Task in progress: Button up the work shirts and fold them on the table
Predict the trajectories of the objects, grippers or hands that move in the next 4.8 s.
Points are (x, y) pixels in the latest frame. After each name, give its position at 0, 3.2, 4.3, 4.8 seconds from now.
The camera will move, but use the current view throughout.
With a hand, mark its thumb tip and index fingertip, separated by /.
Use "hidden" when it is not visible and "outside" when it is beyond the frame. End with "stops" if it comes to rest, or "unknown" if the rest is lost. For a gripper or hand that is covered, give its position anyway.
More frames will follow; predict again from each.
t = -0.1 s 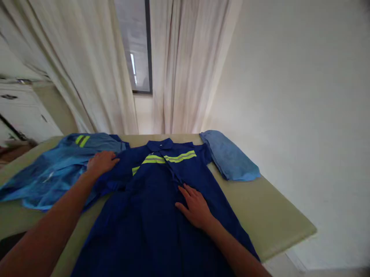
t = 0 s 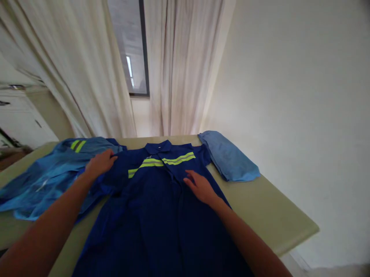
dark blue work shirt with reflective stripes: (164, 197) (162, 200) (162, 189) (163, 192)
left hand: (116, 154)/(111, 155) outside (165, 195)/(173, 189) (175, 200)/(175, 201)
right hand: (185, 179)/(184, 170) outside (181, 192)/(178, 187) (174, 207)/(178, 199)

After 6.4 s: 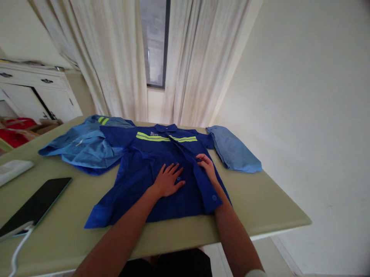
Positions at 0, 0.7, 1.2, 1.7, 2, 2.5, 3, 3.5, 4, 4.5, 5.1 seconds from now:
dark blue work shirt with reflective stripes: (168, 165) (167, 166) (168, 182) (170, 195) (171, 188) (172, 183) (171, 185) (171, 187) stops
left hand: (184, 181)/(183, 169) (181, 183)/(184, 174) (184, 207)/(190, 192) (171, 170)/(171, 173) (170, 165)/(173, 160) (170, 165)/(174, 161) (170, 165)/(174, 160) (170, 165)/(174, 160) (171, 166)/(178, 165) stops
right hand: (199, 163)/(197, 158) (180, 170)/(183, 171) (177, 169)/(178, 169) (172, 166)/(176, 162) (175, 166)/(175, 162) (178, 162)/(177, 162) (180, 161)/(180, 161) (177, 163)/(176, 162) stops

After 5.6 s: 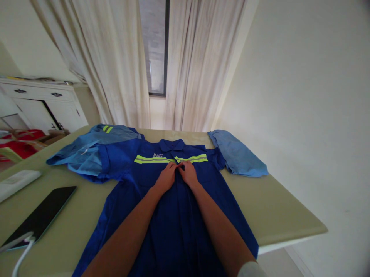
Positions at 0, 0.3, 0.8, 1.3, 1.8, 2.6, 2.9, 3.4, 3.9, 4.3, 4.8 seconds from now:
left hand: (173, 171)/(180, 167) (175, 168)/(176, 166) (175, 169)/(176, 167) (176, 173)/(174, 164) (172, 166)/(175, 164) (170, 174)/(175, 173) (173, 176)/(181, 171) (175, 175)/(180, 174) (175, 174)/(182, 173) (174, 173)/(180, 168) (176, 175)/(178, 173)
right hand: (180, 168)/(178, 167) (179, 166)/(176, 166) (179, 166)/(177, 167) (182, 167)/(178, 164) (184, 171)/(180, 171) (184, 174)/(182, 170) (188, 172)/(184, 169) (183, 173)/(181, 172) stops

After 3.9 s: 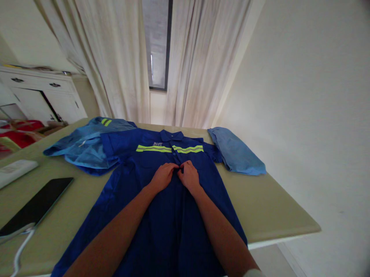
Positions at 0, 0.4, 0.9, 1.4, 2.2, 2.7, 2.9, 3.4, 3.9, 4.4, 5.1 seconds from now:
dark blue work shirt with reflective stripes: (172, 185) (172, 186) (172, 186) (172, 186) (171, 186) (171, 187) (171, 188) (172, 187) (172, 187) (171, 186) (168, 171)
left hand: (172, 170)/(179, 169) (171, 169)/(177, 164) (173, 170)/(176, 169) (173, 170)/(174, 169) (175, 171)/(178, 167) (175, 173)/(179, 172) (175, 173)/(177, 174) (176, 173)/(181, 172) (173, 174)/(180, 169) (173, 173)/(179, 167) (171, 160)/(172, 154)
right hand: (181, 170)/(180, 168) (177, 168)/(175, 169) (178, 168)/(176, 168) (179, 169)/(178, 169) (179, 165)/(179, 165) (179, 166)/(179, 166) (179, 166)/(179, 166) (179, 165)/(179, 166) (180, 164)/(178, 165) (180, 164)/(179, 166) (178, 158)/(178, 155)

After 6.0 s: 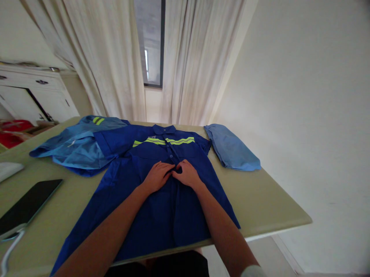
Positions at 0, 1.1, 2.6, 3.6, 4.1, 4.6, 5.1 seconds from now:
dark blue work shirt with reflective stripes: (165, 172) (165, 171) (164, 171) (164, 171) (165, 171) (165, 165) (164, 164)
left hand: (170, 172)/(175, 167) (170, 172)/(171, 171) (170, 172)/(170, 172) (167, 171)/(166, 172) (166, 173)/(171, 175) (167, 163)/(172, 165) (164, 171)/(171, 169)
right hand: (172, 173)/(176, 171) (174, 172)/(173, 171) (173, 171)/(173, 170) (182, 168)/(175, 167) (170, 184)/(176, 182) (167, 188)/(173, 175) (170, 180)/(173, 175)

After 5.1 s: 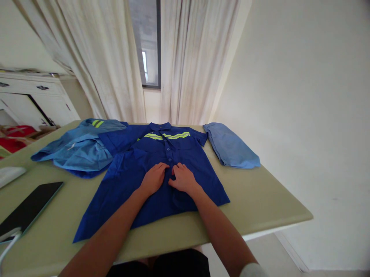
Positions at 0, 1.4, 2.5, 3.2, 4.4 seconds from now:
left hand: (163, 171)/(170, 169) (170, 178)/(173, 175) (168, 179)/(172, 178) (172, 179)/(173, 178) (172, 181)/(172, 180)
right hand: (169, 180)/(172, 174) (175, 170)/(173, 172) (175, 173)/(174, 173) (177, 179)/(174, 175) (176, 177)/(175, 178)

